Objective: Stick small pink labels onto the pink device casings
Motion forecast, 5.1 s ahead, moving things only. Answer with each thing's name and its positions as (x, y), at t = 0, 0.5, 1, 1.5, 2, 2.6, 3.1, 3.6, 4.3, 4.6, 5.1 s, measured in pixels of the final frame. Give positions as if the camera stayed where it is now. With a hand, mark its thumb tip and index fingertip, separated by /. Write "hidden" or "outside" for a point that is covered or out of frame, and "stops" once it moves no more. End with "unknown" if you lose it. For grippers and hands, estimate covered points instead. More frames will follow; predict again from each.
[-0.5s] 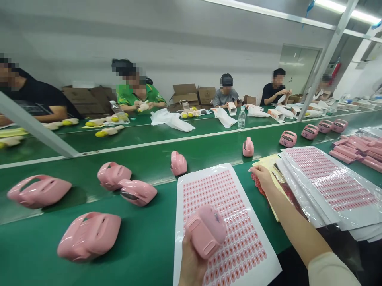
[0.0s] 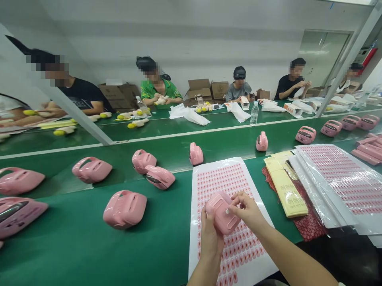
pink device casing with handle: (223, 213) (222, 211) (215, 222) (209, 233) (207, 232) (213, 230) (216, 231) (216, 231) (200, 234) (201, 233) (210, 217)
left hand: (211, 205)/(212, 199) (212, 205)/(212, 202) (201, 218)/(207, 206) (188, 235)/(195, 222) (185, 236)/(202, 216) (194, 234)/(208, 217) (198, 233)/(213, 218) (202, 233)/(214, 220) (185, 240)/(198, 220) (182, 238)/(197, 220) (196, 220)/(202, 208)
right hand: (227, 208)/(230, 210) (229, 208)/(231, 212) (272, 155)/(271, 158) (266, 169)/(267, 165) (239, 275)/(231, 273) (232, 237)/(236, 242) (226, 227)/(229, 233) (223, 227)/(232, 211) (233, 275)/(230, 273) (233, 282)/(230, 274) (229, 280)/(226, 258)

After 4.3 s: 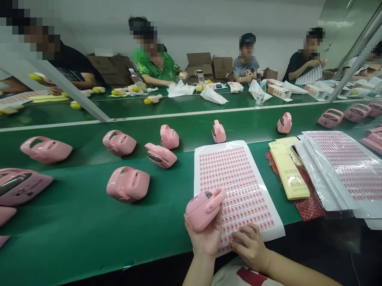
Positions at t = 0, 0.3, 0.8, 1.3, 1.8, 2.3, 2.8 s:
pink device casing with handle: (204, 210) (204, 209) (213, 195) (211, 201) (227, 215) (230, 219) (230, 219)
left hand: (189, 214)/(201, 197) (186, 213)/(200, 197) (199, 197)/(205, 187) (197, 203)/(202, 190) (233, 237)/(214, 198) (233, 242)/(225, 206) (229, 240)/(222, 207)
right hand: (234, 245)/(230, 244) (233, 251)/(230, 244) (230, 249)/(227, 232) (230, 244)/(231, 244) (235, 202)/(239, 201) (230, 211)/(232, 211) (232, 209)/(235, 209)

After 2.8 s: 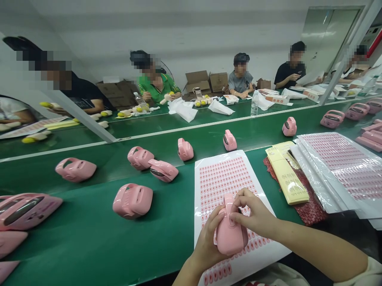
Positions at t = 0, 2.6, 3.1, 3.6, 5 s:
pink device casing with handle: (230, 228) (269, 122) stops
pink device casing with handle: (230, 141) (217, 193) (218, 197) (220, 197) (224, 201)
right hand: (230, 217)/(233, 217) (240, 180)/(243, 181) unknown

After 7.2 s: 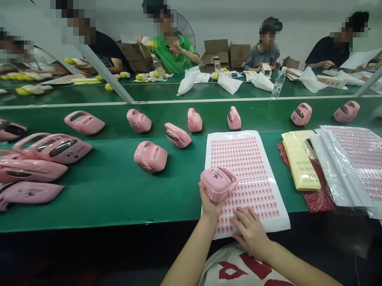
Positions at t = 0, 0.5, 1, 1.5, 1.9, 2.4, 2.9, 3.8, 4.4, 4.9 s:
pink device casing with handle: (218, 183) (221, 175) (220, 180) (225, 181) (227, 181) (227, 183) (227, 186) (213, 180) (216, 174) (232, 197)
left hand: (200, 181)/(212, 172) (205, 171)/(215, 164) (203, 176)/(213, 169) (207, 181)/(222, 171) (210, 182)/(223, 172) (212, 183)/(226, 173) (211, 186)/(223, 176) (198, 181)/(208, 171) (201, 173)/(211, 166) (233, 217)/(221, 180)
right hand: (233, 234)/(228, 221) (234, 228)/(229, 209) (235, 220)/(228, 221) (244, 183)/(245, 187) (239, 180)/(241, 186) (240, 181)/(241, 186) (242, 177)/(243, 168) (231, 233)/(226, 219) (231, 223)/(223, 224) (249, 185)/(249, 188)

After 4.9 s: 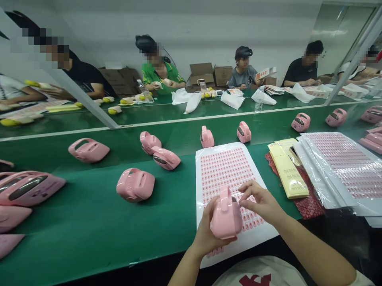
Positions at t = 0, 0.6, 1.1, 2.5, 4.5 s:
pink device casing with handle: (226, 216) (234, 217) (236, 213) (236, 130) (254, 126)
pink device casing with handle: (244, 133) (244, 133) (244, 133) (244, 133) (229, 181)
left hand: (229, 239)/(212, 200) (229, 241)/(223, 207) (236, 239)/(225, 207) unknown
right hand: (239, 202)/(240, 205) (232, 211)/(234, 215) (235, 219)/(235, 208) (241, 126)/(243, 124) (278, 145)/(281, 144)

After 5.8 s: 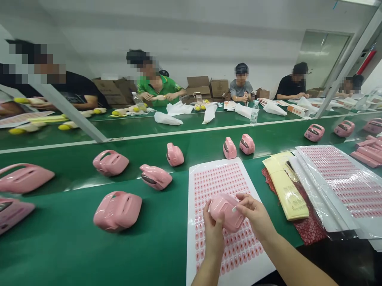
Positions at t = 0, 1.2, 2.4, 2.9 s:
pink device casing with handle: (226, 212) (225, 214) (210, 217) (209, 218)
left hand: (219, 208)/(210, 200) (212, 209)/(217, 201) (187, 220)/(204, 208) (187, 222)/(201, 209)
right hand: (236, 206)/(238, 209) (243, 205)/(244, 211) outside/(209, 279) (217, 284)/outside

